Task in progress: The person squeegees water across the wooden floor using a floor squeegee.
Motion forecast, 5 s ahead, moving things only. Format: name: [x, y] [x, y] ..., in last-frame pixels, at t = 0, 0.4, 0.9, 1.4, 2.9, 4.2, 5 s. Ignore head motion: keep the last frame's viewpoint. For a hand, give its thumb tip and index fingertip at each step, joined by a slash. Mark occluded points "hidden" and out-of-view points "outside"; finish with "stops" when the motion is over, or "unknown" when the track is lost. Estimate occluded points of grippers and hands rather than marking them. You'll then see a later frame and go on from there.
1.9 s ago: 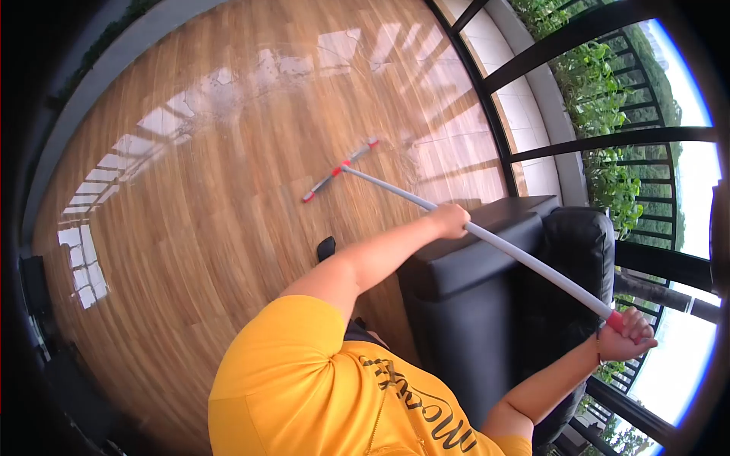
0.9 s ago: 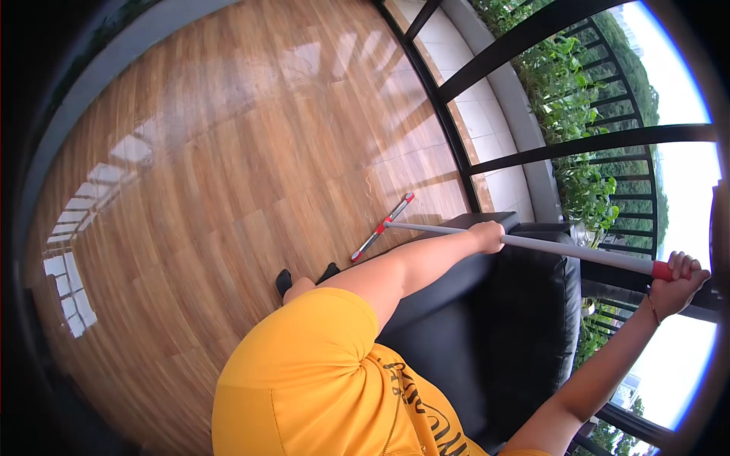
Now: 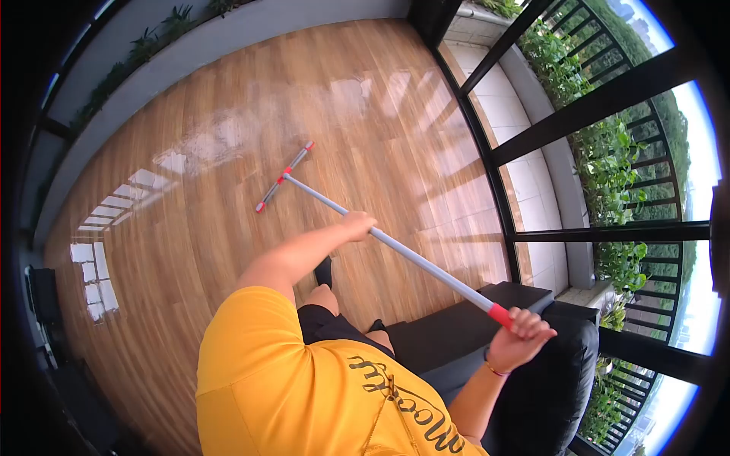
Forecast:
gray and red floor squeegee: [374, 231] [449, 214] [405, 77] [444, 38] outside outside outside
left hand: [370, 234]/[374, 231] [483, 260]/[480, 256] [396, 105]/[396, 105] [476, 64]/[471, 64] [433, 2]/[430, 4] outside outside
right hand: [557, 338]/[530, 341] [659, 396]/[642, 382] [554, 84]/[537, 89] [617, 50]/[604, 52] outside outside outside

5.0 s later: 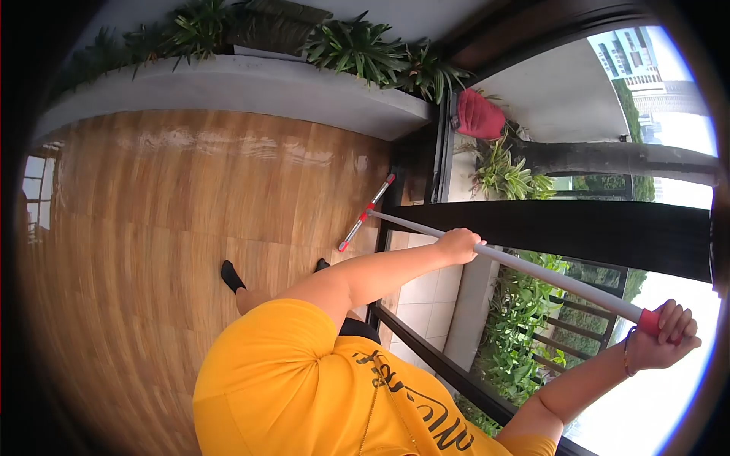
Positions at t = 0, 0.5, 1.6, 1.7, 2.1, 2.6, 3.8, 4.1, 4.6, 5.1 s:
gray and red floor squeegee: [443, 235] [451, 124] [91, 140] [85, 153] [79, 142] [60, 132] hidden hidden [80, 409] hidden
left hand: [483, 245]/[471, 250] [457, 135]/[456, 137] [141, 124]/[140, 133] [143, 134]/[142, 144] [132, 131]/[133, 138] [87, 121]/[83, 128] unknown
right hand: [697, 341]/[682, 337] [655, 49]/[649, 61] unknown

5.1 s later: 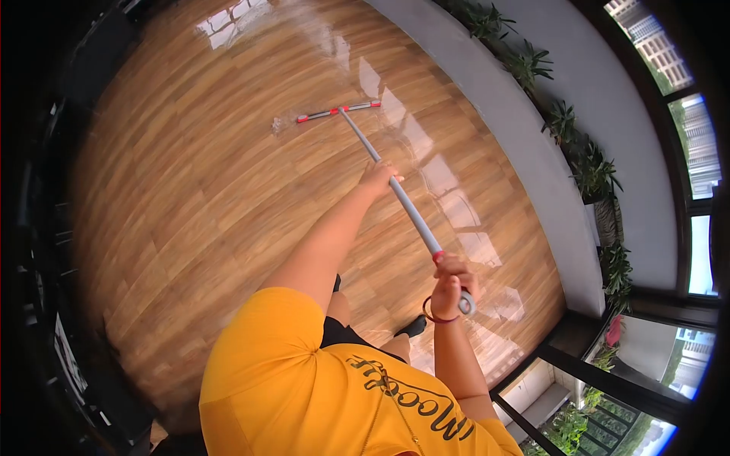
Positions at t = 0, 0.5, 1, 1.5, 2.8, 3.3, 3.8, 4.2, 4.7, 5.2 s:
gray and red floor squeegee: [395, 185] [335, 215] [326, 47] [274, 18] [118, 111] [113, 108] [159, 35] [119, 44] [110, 63] [64, 140]
left hand: [406, 182]/[398, 183] [370, 223]/[366, 218] [356, 84]/[347, 89] [293, 39]/[291, 39] [128, 150]/[130, 146] [135, 125]/[134, 124] [181, 41]/[179, 42] [132, 55]/[131, 56] [129, 67]/[129, 68] [61, 163]/[61, 160]
right hand: [461, 284]/[458, 289] outside/[432, 428] outside [262, 13]/[267, 11] unknown

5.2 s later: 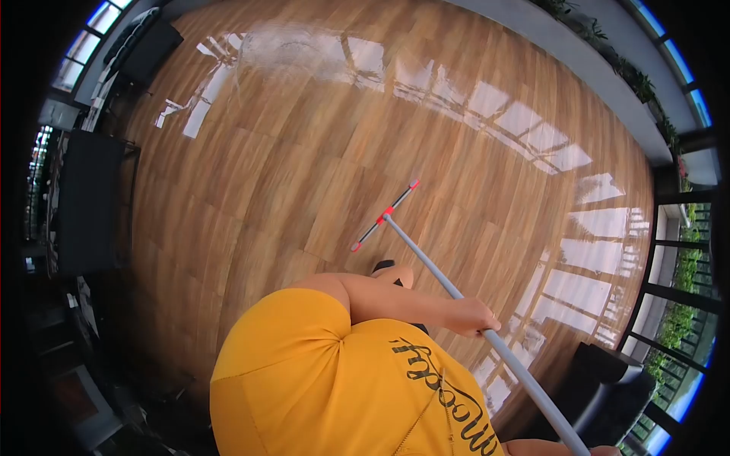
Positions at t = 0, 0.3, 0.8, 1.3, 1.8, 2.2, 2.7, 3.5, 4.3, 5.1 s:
gray and red floor squeegee: [457, 295] [392, 289] [214, 166] [136, 196] [168, 104] [126, 99] [129, 86] [118, 95] [178, 26] [178, 19]
left hand: [481, 335]/[482, 331] [423, 327]/[417, 322] [259, 161]/[254, 164] [181, 193]/[177, 198] [196, 101]/[193, 105] [155, 101]/[152, 105] [153, 88]/[150, 91] [136, 104]/[136, 102] [197, 31]/[196, 32] [198, 27]/[197, 28]
right hand: outside outside [180, 246]/[197, 251] [85, 257]/[89, 246] [144, 126]/[147, 126] [87, 96]/[96, 92] [102, 91]/[107, 89] [62, 120]/[69, 116] [158, 27]/[159, 33] [149, 17]/[152, 21]

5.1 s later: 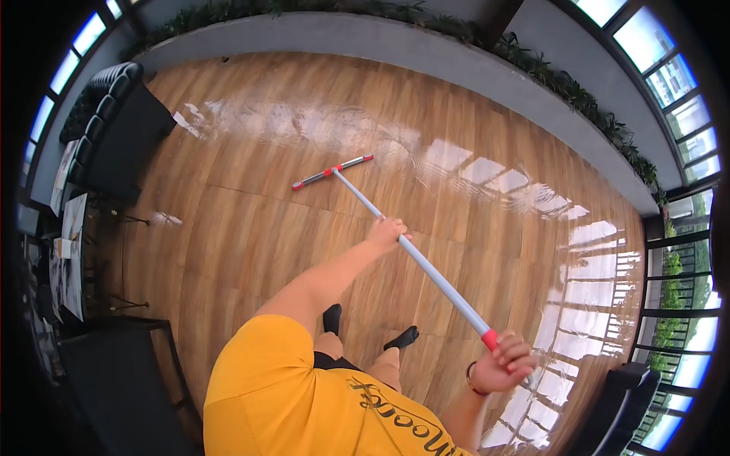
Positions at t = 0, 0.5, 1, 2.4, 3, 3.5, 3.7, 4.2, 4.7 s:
gray and red floor squeegee: [404, 241] [532, 347] [560, 331] [456, 106] [602, 258] [616, 255] [612, 219] [629, 215] [633, 217]
left hand: [409, 239]/[401, 239] [532, 377]/[529, 370] [564, 357]/[563, 357] [441, 126]/[435, 128] [612, 286]/[607, 282] [615, 276]/[615, 275] [593, 225]/[593, 225] [627, 238]/[627, 236] [636, 235]/[635, 234]
right hand: [536, 376]/[514, 369] [625, 455]/[615, 451] [643, 424]/[634, 419] [578, 137]/[560, 137] [689, 321]/[684, 316] [682, 317]/[677, 308] [667, 270]/[661, 261] [694, 268]/[688, 265] [694, 249]/[689, 248]

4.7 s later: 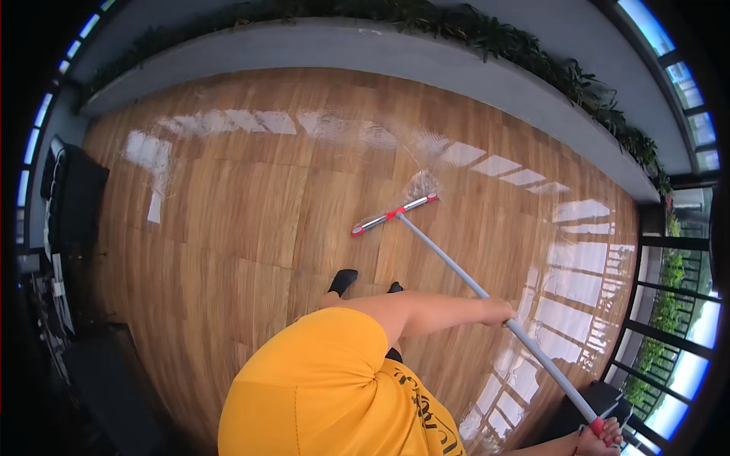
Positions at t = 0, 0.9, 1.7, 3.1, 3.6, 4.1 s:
gray and red floor squeegee: [484, 295] [314, 205] [123, 153] [56, 170] [79, 207] [70, 315]
left hand: [504, 325]/[502, 322] [376, 217]/[369, 218] [168, 137]/[164, 144] [121, 200]/[121, 191] [107, 189]/[109, 190] [90, 325]/[91, 322]
right hand: [621, 447]/[609, 441] [600, 362]/[559, 347] [41, 157]/[57, 163] unknown

